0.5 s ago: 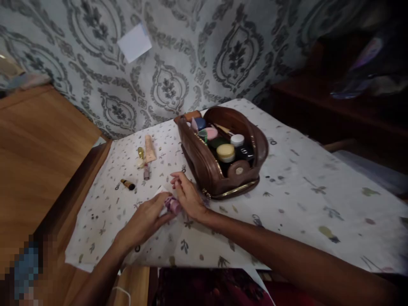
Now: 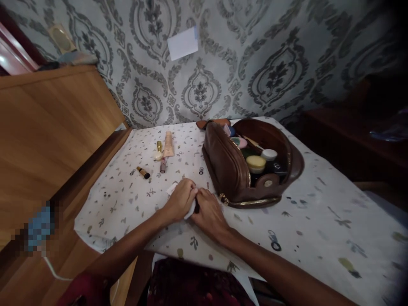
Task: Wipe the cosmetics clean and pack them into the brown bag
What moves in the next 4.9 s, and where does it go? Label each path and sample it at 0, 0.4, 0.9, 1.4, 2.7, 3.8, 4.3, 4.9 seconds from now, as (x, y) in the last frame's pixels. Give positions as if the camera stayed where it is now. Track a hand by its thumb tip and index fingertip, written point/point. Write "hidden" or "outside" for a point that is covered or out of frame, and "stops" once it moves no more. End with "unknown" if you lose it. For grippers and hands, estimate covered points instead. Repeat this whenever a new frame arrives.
pink and white cosmetic tube: (194, 196) (183, 199) (184, 195) (184, 195) (184, 197) (179, 199) stops
white wipe: (189, 210) (177, 202) (165, 194) (166, 195) (172, 206) (162, 212) (161, 201) (159, 212)
left hand: (195, 188)/(195, 193) (177, 179)/(175, 178) (165, 185)/(170, 177) (167, 189)/(172, 190) (168, 199)/(175, 194) (156, 205)/(162, 199) (158, 195)/(164, 191) (165, 202)/(168, 200)
right hand: (194, 206)/(189, 198) (190, 205)/(191, 204) (189, 201)/(190, 200) (186, 202)/(188, 199) (184, 203)/(184, 199) (181, 207)/(184, 197) (182, 206)/(183, 199) (184, 209)/(180, 206)

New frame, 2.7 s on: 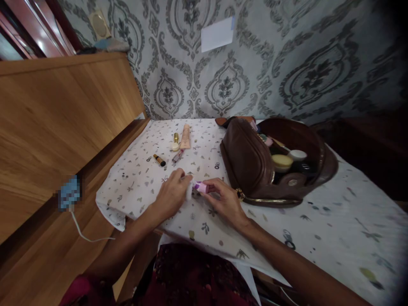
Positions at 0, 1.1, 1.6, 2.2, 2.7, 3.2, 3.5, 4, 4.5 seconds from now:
pink and white cosmetic tube: (198, 187) (192, 189) (193, 189) (191, 189) (193, 185) (195, 175) (194, 179) (198, 180) (203, 168)
white wipe: (189, 191) (178, 196) (177, 187) (176, 195) (180, 178) (204, 192) (184, 180) (194, 181) (206, 197)
left hand: (186, 184)/(193, 181) (173, 189)/(179, 185) (175, 180)/(181, 178) (184, 186)/(185, 186) (179, 166)/(181, 170) (198, 174)/(196, 175) (177, 162)/(183, 165) (190, 162)/(198, 169) (210, 179)/(203, 174)
right hand: (203, 191)/(202, 186) (199, 194)/(201, 185) (200, 193)/(201, 187) (202, 195)/(199, 192) (201, 194)/(199, 185) (205, 189)/(205, 183) (200, 191)/(201, 188) (204, 188)/(200, 191) (203, 186)/(208, 199)

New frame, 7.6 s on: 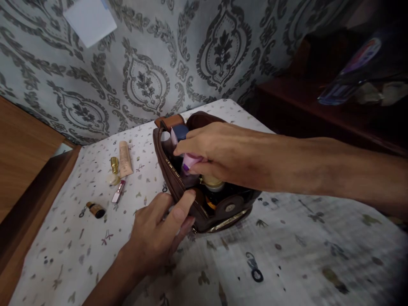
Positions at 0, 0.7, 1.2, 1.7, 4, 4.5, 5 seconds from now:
pink and white cosmetic tube: (190, 162) (191, 171) (192, 174) stops
yellow-lidded round jar: (213, 183) (213, 183) (213, 183) (211, 175) (201, 193) hidden hidden
left hand: (187, 213)/(193, 192) (185, 213)/(192, 191) (184, 212)/(194, 189) (187, 213)/(195, 191) (184, 222)/(189, 196) stops
right hand: (194, 166)/(191, 169) (191, 172)/(199, 179) (202, 170)/(206, 174) (216, 177)/(218, 182) (216, 236)/(243, 236) unknown

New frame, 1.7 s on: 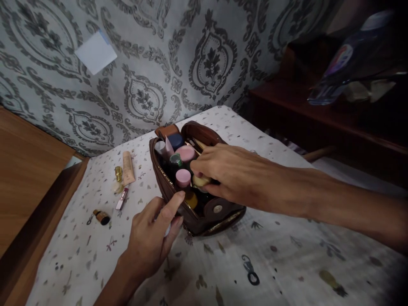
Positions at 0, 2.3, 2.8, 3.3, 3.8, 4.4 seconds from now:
yellow-lidded round jar: (200, 179) (191, 197) hidden hidden hidden hidden
left hand: (176, 213)/(182, 194) (176, 223)/(178, 198) (176, 223)/(177, 198) (174, 223)/(178, 197) (173, 222)/(188, 202) (174, 223)/(185, 204)
right hand: (203, 180)/(205, 185) (201, 233)/(224, 233) unknown

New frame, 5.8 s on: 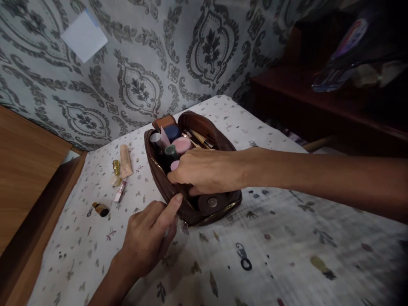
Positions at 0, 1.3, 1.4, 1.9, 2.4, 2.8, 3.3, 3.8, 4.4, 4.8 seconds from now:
white wipe: hidden hidden hidden (180, 244) (178, 237) (177, 235) (176, 236) (176, 238) (173, 239) (176, 234)
left hand: (171, 216)/(181, 195) (172, 217)/(182, 197) (173, 219)/(182, 196) (170, 220)/(163, 200) (170, 214)/(175, 216) (174, 210)/(177, 218) (172, 210)/(175, 219) (172, 212)/(174, 221) (170, 215)/(173, 220) (171, 212)/(175, 214)
right hand: (189, 187)/(183, 186) (188, 181)/(184, 186) (186, 182)/(184, 187) (187, 189)/(185, 190) (187, 186)/(184, 186) (185, 196)/(180, 195) (187, 192)/(186, 193) (187, 197)/(184, 197) (191, 191)/(189, 197) unknown

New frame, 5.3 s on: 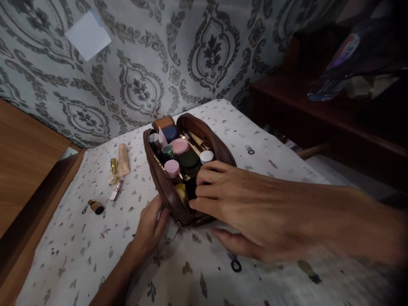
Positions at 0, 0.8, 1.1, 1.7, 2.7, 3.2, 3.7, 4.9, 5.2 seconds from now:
white wipe: (170, 229) (167, 226) (164, 226) (162, 234) hidden hidden hidden (150, 239) (146, 248)
brown leather cosmetics bag: (189, 172) (189, 172) (188, 173) (186, 175) (189, 180) stops
left hand: (167, 207)/(172, 203) (167, 203)/(178, 194) (165, 203)/(174, 201) (164, 207)/(168, 207) (195, 195)/(186, 192) (196, 191)/(189, 196) unknown
right hand: (211, 243)/(206, 229) (202, 242)/(201, 225) (210, 227)/(203, 227) (231, 236)/(206, 235) (228, 248)/(208, 244) (229, 245)/(211, 242) (228, 245)/(208, 240) (231, 222)/(213, 218) (234, 224)/(213, 221)

